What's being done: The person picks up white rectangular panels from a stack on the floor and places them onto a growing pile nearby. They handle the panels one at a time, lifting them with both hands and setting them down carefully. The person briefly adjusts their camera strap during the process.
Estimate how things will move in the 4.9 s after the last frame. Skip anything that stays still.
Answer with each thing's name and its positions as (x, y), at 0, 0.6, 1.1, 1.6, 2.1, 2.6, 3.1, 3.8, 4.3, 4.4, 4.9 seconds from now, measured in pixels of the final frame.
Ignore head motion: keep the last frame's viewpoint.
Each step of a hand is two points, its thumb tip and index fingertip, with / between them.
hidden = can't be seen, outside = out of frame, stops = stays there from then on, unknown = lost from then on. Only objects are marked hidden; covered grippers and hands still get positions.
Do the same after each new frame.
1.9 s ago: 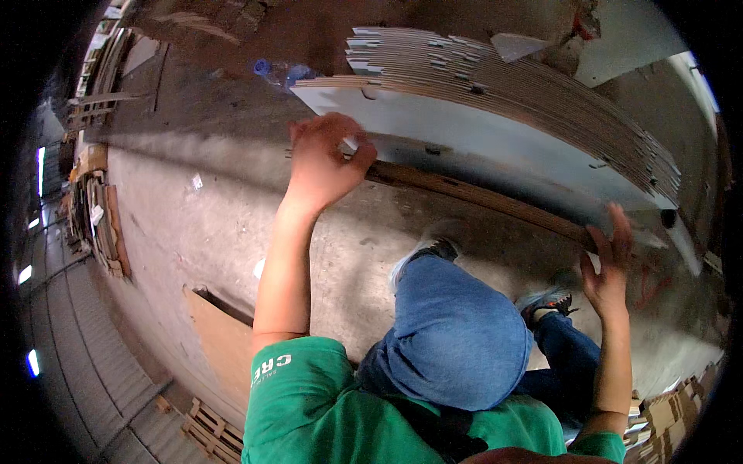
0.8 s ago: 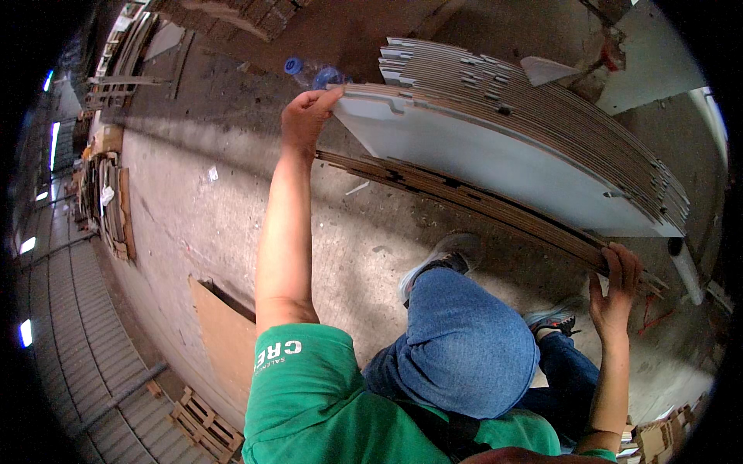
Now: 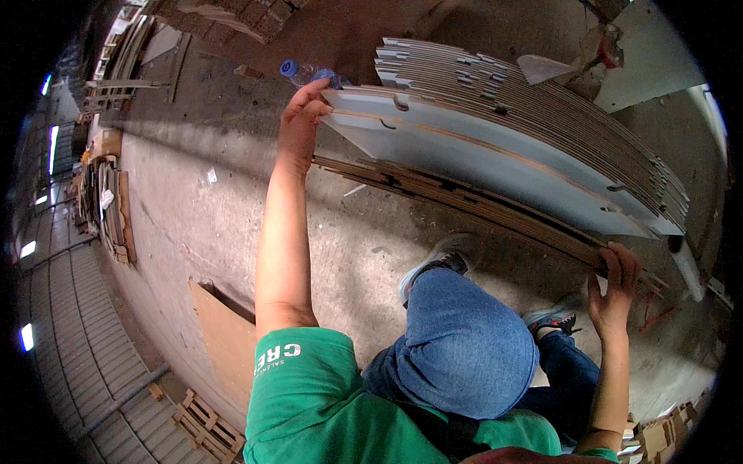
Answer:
bundle of white cardboard panels: (478, 203) (478, 207) (480, 202) (485, 212) (482, 239) (484, 238) (483, 234) (484, 233) (491, 227) (498, 219) (511, 232)
left hand: (323, 107)/(326, 83) (317, 115)/(324, 105) (328, 116)/(327, 98) (395, 120)/(378, 111) (409, 83)/(395, 98) (412, 88)/(408, 92) (405, 96)/(401, 87) (404, 103)/(407, 89) (377, 104)/(390, 114) (372, 110)/(381, 128) (281, 142)/(331, 130)
right hand: (600, 278)/(605, 251) (601, 284)/(604, 256) (601, 283)/(606, 252) (598, 284)/(605, 252) (581, 306)/(591, 276) (580, 305)/(590, 276) (583, 302)/(592, 271) (582, 303)/(593, 272) (587, 284)/(609, 247) (591, 280)/(618, 238) (582, 288)/(609, 245)

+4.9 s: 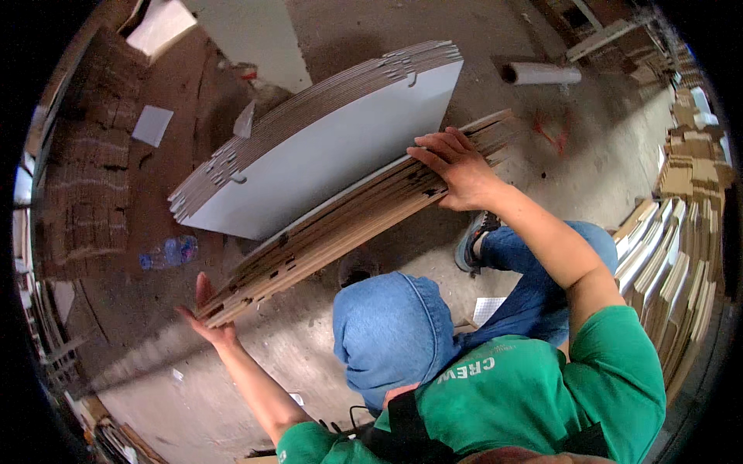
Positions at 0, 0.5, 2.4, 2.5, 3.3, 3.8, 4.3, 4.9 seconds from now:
bundle of white cardboard panels: (342, 226) (327, 219) (343, 225) (344, 223) (342, 202) (420, 226) (669, 299) (635, 362)
left hand: (178, 311)/(199, 278) (178, 293)/(204, 265) (187, 293)/(210, 266) (188, 292)/(213, 267) (166, 318)/(184, 305) (154, 299)/(177, 288) unknown
right hand: (442, 195)/(414, 151) (438, 182)/(412, 136) (459, 131)/(437, 137) (459, 129)/(437, 136) (444, 120)/(427, 125) (537, 162)/(519, 166) (686, 288)/(667, 281) (607, 423)/(592, 411)

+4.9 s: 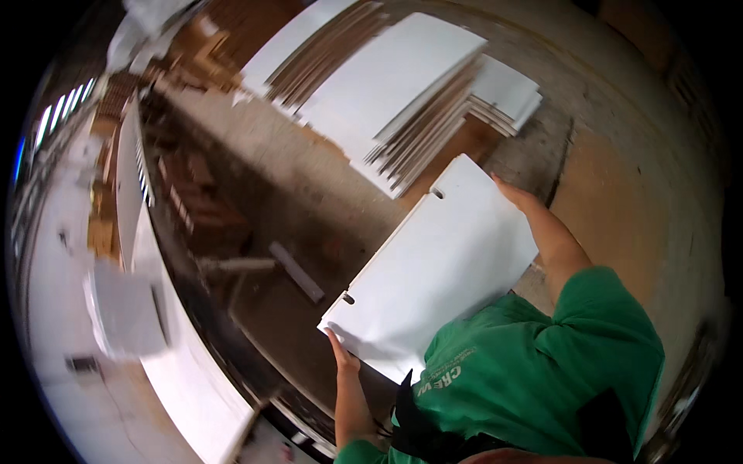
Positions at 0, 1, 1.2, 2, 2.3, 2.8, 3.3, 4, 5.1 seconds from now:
bundle of white cardboard panels: (430, 267) (509, 209) (534, 180) (601, 102) (587, 66) (567, 44) (533, 25) (540, 45) (507, 85)
left hand: (325, 330)/(340, 320) (432, 118)/(419, 124) (480, 93)/(465, 98) (556, 30)/(539, 45) (538, 9)/(524, 28) (514, 20)/(509, 40) (506, 14)/(504, 35) (562, 87)/(562, 99) (545, 124)/(547, 132)
right hand: (490, 176)/(487, 185) (611, 274)/(605, 267) (623, 252)/(618, 246) (666, 163)/(661, 162) (655, 108)/(650, 110) (600, 36)/(596, 41) outside/(547, 8) (485, 8)/(490, 16) (445, 59)/(446, 62)

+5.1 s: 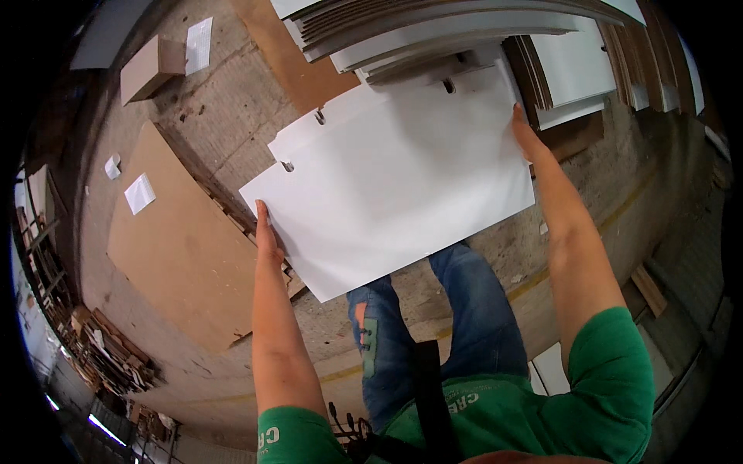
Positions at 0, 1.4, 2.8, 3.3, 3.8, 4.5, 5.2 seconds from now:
bundle of white cardboard panels: (395, 180) (392, 163) stops
left hand: (260, 201)/(274, 205) (261, 189)/(273, 192) (366, 373)/(381, 374) (388, 452)/(395, 450) outside outside unknown
right hand: (516, 104)/(512, 116) (525, 106)/(526, 110) (486, 182)/(477, 195) (482, 251)/(482, 245) (392, 448)/(383, 421) outside outside

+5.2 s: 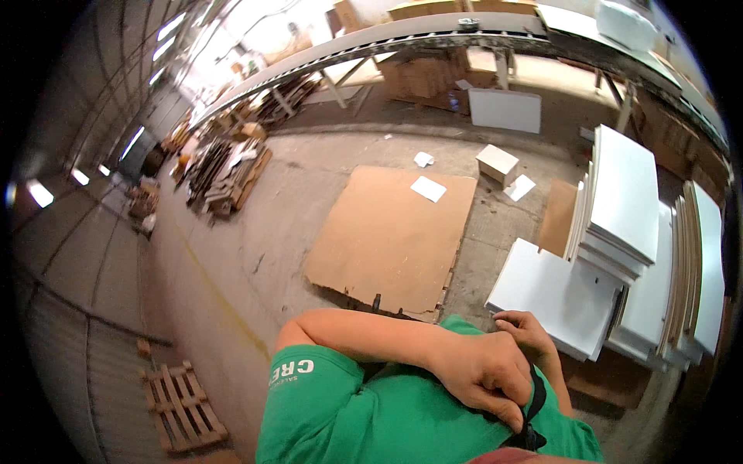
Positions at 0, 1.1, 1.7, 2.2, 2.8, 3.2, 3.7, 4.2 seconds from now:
left hand: (507, 428)/(490, 396) (469, 335)/(476, 333) (423, 321)/(417, 320) (406, 315)/(374, 317) (355, 370)/(361, 376) (471, 280)/(469, 286) (492, 272)/(480, 282) (494, 270)/(489, 284)
right hand: (499, 322)/(495, 320) outside outside (576, 408)/(579, 428) (504, 314)/(504, 299) (519, 302)/(517, 296) (522, 349)/(510, 358) (555, 338)/(541, 341)

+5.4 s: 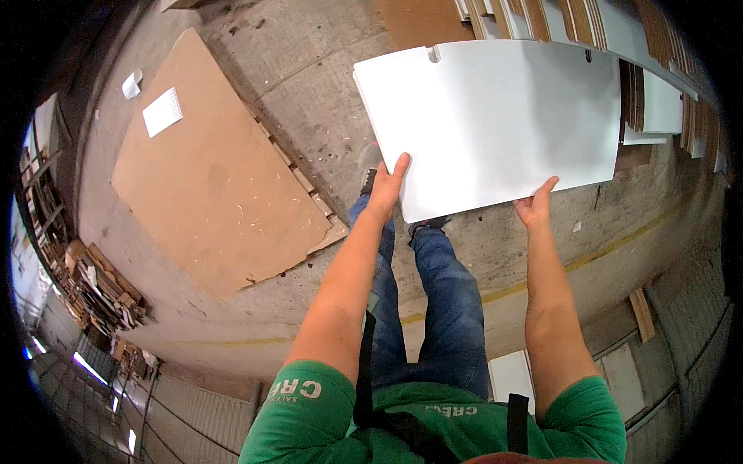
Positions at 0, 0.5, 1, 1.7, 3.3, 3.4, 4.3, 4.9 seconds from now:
left hand: (406, 155)/(394, 159) (357, 225)/(364, 220) (340, 308)/(327, 290) (228, 256)/(239, 246) unknown
right hand: (556, 177)/(531, 172) (491, 198)/(494, 199) (522, 231)/(531, 224) (469, 168)/(480, 178) unknown

